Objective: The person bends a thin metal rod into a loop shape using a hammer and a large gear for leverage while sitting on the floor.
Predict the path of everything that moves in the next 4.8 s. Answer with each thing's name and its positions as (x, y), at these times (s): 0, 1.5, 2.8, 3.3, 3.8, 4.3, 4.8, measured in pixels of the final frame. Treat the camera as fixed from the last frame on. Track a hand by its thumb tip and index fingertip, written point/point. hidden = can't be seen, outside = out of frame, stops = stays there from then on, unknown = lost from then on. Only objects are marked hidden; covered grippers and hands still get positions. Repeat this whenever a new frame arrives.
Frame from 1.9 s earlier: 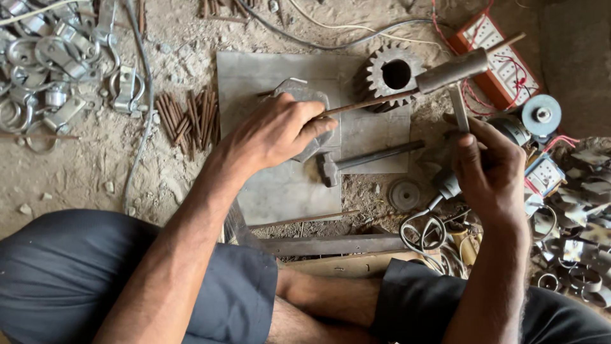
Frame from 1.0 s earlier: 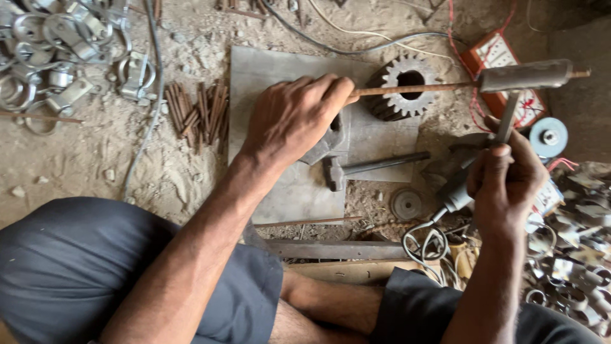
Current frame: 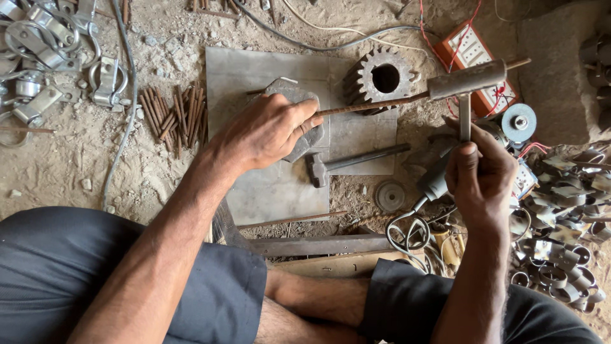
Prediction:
long thin rusty metal rod: (401, 101) (430, 104) (392, 94) (304, 83) (293, 98) (318, 89) (300, 84)
T-shaped bending tool with pipe head: (465, 124) (487, 135) (404, 135) (410, 122) (326, 197) (341, 203) (341, 203)
left hand: (316, 124)/(306, 125) (310, 131)/(297, 130) (364, 137)/(354, 155) (299, 102)/(295, 127) (300, 112)/(309, 117) (324, 111)/(334, 111) (307, 102)/(319, 110)
right hand: (464, 141)/(450, 120) (490, 164)/(461, 134) (422, 139)/(411, 107) (411, 130)/(392, 113) (334, 193)/(339, 191) (361, 189)/(363, 197) (427, 119)/(431, 110)

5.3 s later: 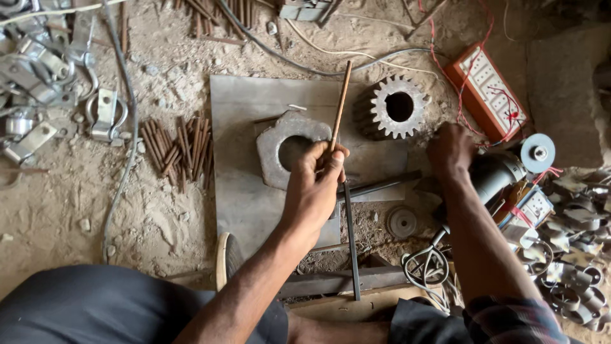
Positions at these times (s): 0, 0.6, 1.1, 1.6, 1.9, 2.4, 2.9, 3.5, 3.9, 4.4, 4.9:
long thin rusty metal rod: (337, 124) (324, 106) (306, 98) (321, 66) (283, 69) (310, 104) (377, 150) (396, 150) (393, 154) (388, 156) (386, 157)
short rusty rod piece: (265, 120) (265, 120) (265, 120) (265, 120) (274, 144) (352, 120) (391, 197) (390, 199) (391, 198) (388, 200) (385, 200)
left hand: (342, 156)/(348, 159) (349, 134)/(351, 133) (337, 141)/(340, 143) (331, 132)/(356, 128) (298, 131)/(314, 116) (329, 140)/(331, 127) (382, 191)/(383, 175) (388, 195)/(389, 184) (389, 194)/(386, 184) (388, 195)/(383, 182) (388, 194)/(383, 180)
right hand: (438, 136)/(441, 134) (272, 154)/(272, 148) (194, 158)/(206, 164) (261, 132)/(265, 119) (284, 133)/(288, 125) (358, 132)/(351, 128) (393, 211)/(391, 193) (395, 207)/(396, 191) (392, 207)/(394, 192) (390, 207)/(390, 192) (388, 206)/(389, 191)

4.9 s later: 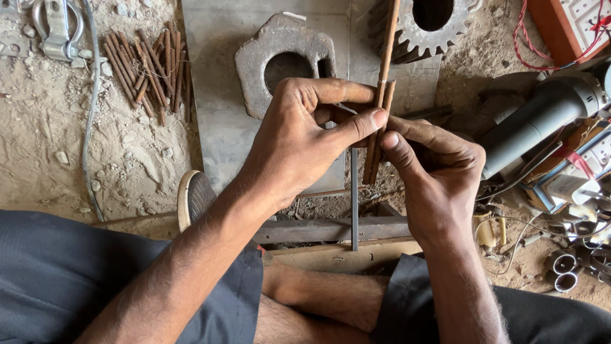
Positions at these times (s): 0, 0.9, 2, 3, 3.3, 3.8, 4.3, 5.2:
long thin rusty metal rod: (386, 65) (383, 63) (363, 52) (314, 39) (294, 17) (318, 63) (307, 95) hidden
short rusty rod piece: (382, 133) (381, 131) (404, 108) (361, 76) (361, 76) (361, 76) hidden hidden
small white chalk stick: (294, 15) (294, 15) (294, 15) hidden hidden (377, 25) hidden hidden
left hand: (382, 122)/(380, 102) (382, 119)/(380, 100) (355, 104)/(352, 92) (286, 73)/(282, 71) (267, 57)/(268, 58) (285, 81)/(286, 77) (283, 82)/(284, 76) (298, 75)/(287, 57)
right hand: (385, 142)/(390, 121) (382, 141)/(388, 121) (402, 118)/(405, 104) (376, 5)/outside outside (389, 49)/(396, 35) (312, 89)/(310, 80) (314, 87)/(306, 80)

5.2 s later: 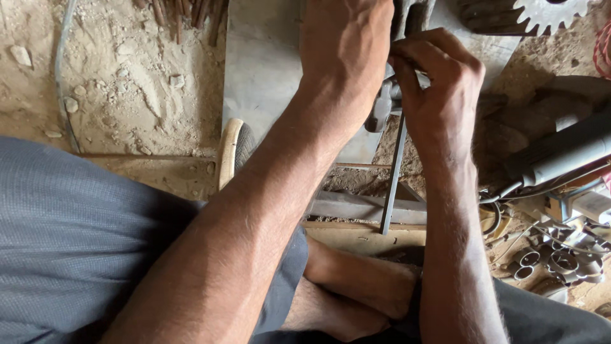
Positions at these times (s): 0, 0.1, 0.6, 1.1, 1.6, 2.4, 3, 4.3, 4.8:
left hand: (369, 34)/(364, 7) (365, 36)/(360, 11) (362, 40)/(360, 21) (363, 45)/(359, 13) (365, 52)/(361, 26) (365, 51)/(355, 31) (362, 54)/(353, 26) (364, 39)/(357, 17) (364, 42)/(356, 12)
right hand: (403, 59)/(398, 48) (403, 59)/(397, 48) (399, 59)/(396, 48) (401, 67)/(396, 59) (405, 62)/(397, 52) (397, 63)/(392, 54) (392, 63)/(390, 56) stops

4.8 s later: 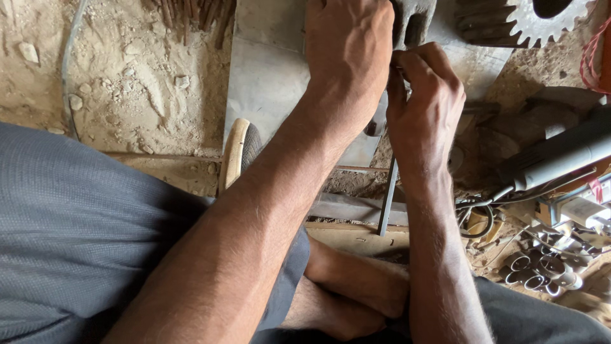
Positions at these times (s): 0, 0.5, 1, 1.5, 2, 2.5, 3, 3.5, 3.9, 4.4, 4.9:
small white chalk stick: hidden hidden hidden hidden hidden (538, 56) (499, 40) hidden hidden hidden outside
left hand: (371, 42)/(364, 11) (370, 36)/(364, 21) (373, 41)/(362, 9) (375, 40)/(369, 20) (388, 19)/(386, 12) (390, 37)/(389, 40) (397, 46)/(401, 34) outside (424, 10)/outside (396, 29)/(449, 5) (399, 121)/(391, 104)
right hand: (395, 67)/(396, 59) (399, 69)/(396, 61) (405, 65)/(400, 55) (407, 68)/(404, 56) (405, 61)/(403, 52) (592, 67)/(604, 55) (575, 67)/(587, 52) (511, 84)/(514, 72) (458, 97)/(463, 91) (519, 68)/(522, 60) (459, 83)/(464, 69)

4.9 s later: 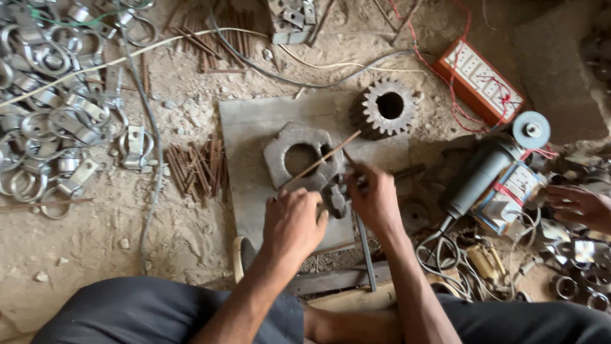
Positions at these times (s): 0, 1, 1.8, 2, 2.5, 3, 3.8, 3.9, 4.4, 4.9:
left hand: (325, 212)/(317, 205) (320, 194)/(284, 129) (338, 198)/(322, 152) (349, 199)/(334, 159) (360, 248)/(358, 226) (284, 231)/(278, 208) (335, 229)/(335, 213) (346, 236)/(346, 220) (379, 259)/(379, 249) (345, 244)/(339, 235)
right hand: (350, 175)/(351, 166) (337, 218)/(356, 189) outside/(441, 335) outside outside outside outside outside outside (424, 246)/(444, 210)

